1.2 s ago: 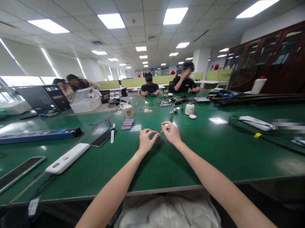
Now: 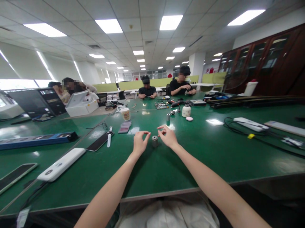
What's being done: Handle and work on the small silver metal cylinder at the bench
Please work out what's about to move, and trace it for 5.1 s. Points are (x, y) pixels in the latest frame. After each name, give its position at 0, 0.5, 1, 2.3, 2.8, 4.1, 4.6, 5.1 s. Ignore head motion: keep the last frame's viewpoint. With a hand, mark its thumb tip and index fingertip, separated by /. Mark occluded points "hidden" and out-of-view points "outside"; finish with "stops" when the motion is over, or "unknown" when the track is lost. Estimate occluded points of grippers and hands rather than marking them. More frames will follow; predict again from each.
left hand: (150, 134)/(150, 134) (154, 137)/(156, 136) (150, 135)/(151, 133) (151, 136)/(153, 135) (155, 137)/(155, 136) (154, 136)/(155, 135) (148, 133)/(150, 130) (146, 134)/(148, 138)
right hand: (159, 131)/(158, 129) (159, 133)/(157, 131) (154, 135)/(153, 131) (155, 132)/(156, 130) (155, 144)/(153, 135) (153, 145)/(153, 139) (155, 139)/(154, 129) (154, 136)/(154, 130)

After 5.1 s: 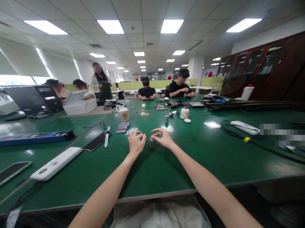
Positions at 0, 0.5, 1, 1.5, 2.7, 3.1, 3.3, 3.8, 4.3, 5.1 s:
left hand: (144, 135)/(145, 138) (142, 135)/(144, 140) (145, 135)/(147, 137) (147, 136)/(148, 137) (143, 139)/(142, 139) (154, 137)/(154, 137) (152, 137)/(153, 136) (153, 138)/(154, 136) (147, 136)/(151, 133) (140, 137)/(143, 142)
right hand: (151, 137)/(152, 131) (161, 138)/(161, 134) (153, 135)/(152, 132) (151, 137)/(150, 135) (160, 131)/(159, 129) (159, 133)/(158, 132) (158, 134)/(157, 132) (157, 134)/(155, 132) (154, 136)/(153, 133) (161, 138)/(160, 135)

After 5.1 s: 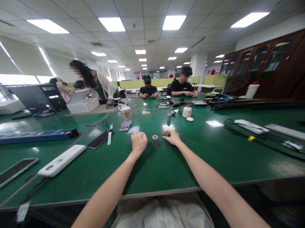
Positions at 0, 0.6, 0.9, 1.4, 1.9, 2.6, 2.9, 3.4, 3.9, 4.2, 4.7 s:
left hand: (143, 135)/(146, 141) (146, 136)/(147, 142) (148, 136)/(150, 141) (156, 136)/(157, 133) (146, 137)/(146, 135) (156, 136)/(156, 132) (153, 134)/(155, 128) (148, 135)/(151, 134) (149, 135)/(152, 135) stops
right hand: (164, 137)/(162, 133) (155, 135)/(154, 133) (154, 135)/(153, 133) (160, 130)/(159, 128) (163, 129)/(161, 127) (162, 130)/(160, 129) (159, 131)/(158, 129) (157, 132)/(157, 129) (163, 138)/(162, 135) (162, 134)/(161, 132) (156, 135)/(154, 133)

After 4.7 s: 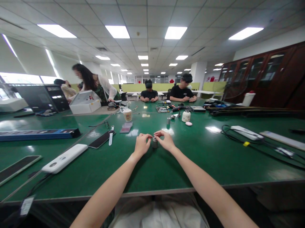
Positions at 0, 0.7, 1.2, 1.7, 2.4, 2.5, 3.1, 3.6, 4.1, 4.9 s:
left hand: (150, 139)/(153, 138) (156, 138)/(156, 137) (147, 141)/(146, 141) (150, 142)/(149, 141) (155, 136)/(156, 136) (155, 136)/(156, 136) (151, 134)/(153, 134) (151, 144)/(149, 138) (151, 144)/(148, 144) (157, 136)/(157, 137)
right hand: (156, 137)/(154, 135) (163, 131)/(160, 129) (165, 129)/(164, 127) (164, 129)/(165, 127) (163, 131)/(162, 129) (162, 132)/(161, 129) (154, 144)/(154, 136) (153, 145)/(153, 137) (153, 145)/(153, 137) (154, 145)/(154, 139)

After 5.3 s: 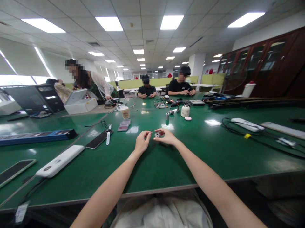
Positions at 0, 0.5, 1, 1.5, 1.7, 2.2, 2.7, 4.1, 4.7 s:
left hand: (150, 134)/(152, 133) (151, 130)/(154, 134) (155, 133)/(156, 136) (154, 132)/(156, 134) (155, 134)/(156, 139) (154, 134)/(156, 135) (157, 134)/(158, 133) (154, 132)/(155, 131) (150, 129)/(151, 132)
right hand: (155, 139)/(155, 132) (157, 134)/(155, 130) (168, 135)/(166, 132) (164, 129)/(164, 126) (159, 131)/(158, 128) (157, 133)/(156, 131) (160, 129)/(159, 127) (162, 129)/(159, 127) (158, 132)/(157, 128)

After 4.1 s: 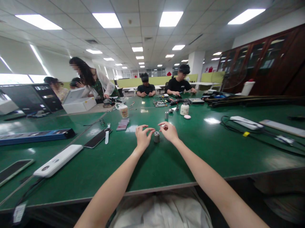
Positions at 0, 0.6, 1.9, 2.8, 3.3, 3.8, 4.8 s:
left hand: (153, 131)/(153, 130) (148, 127)/(149, 131) (151, 133)/(151, 137) (153, 132)/(154, 132) (157, 132)/(157, 132) (149, 135)/(148, 135) (157, 132)/(157, 132)
right hand: (161, 127)/(158, 126) (156, 131)/(156, 127) (160, 128)/(159, 126) (155, 132)/(154, 129) (163, 128)/(159, 126) stops

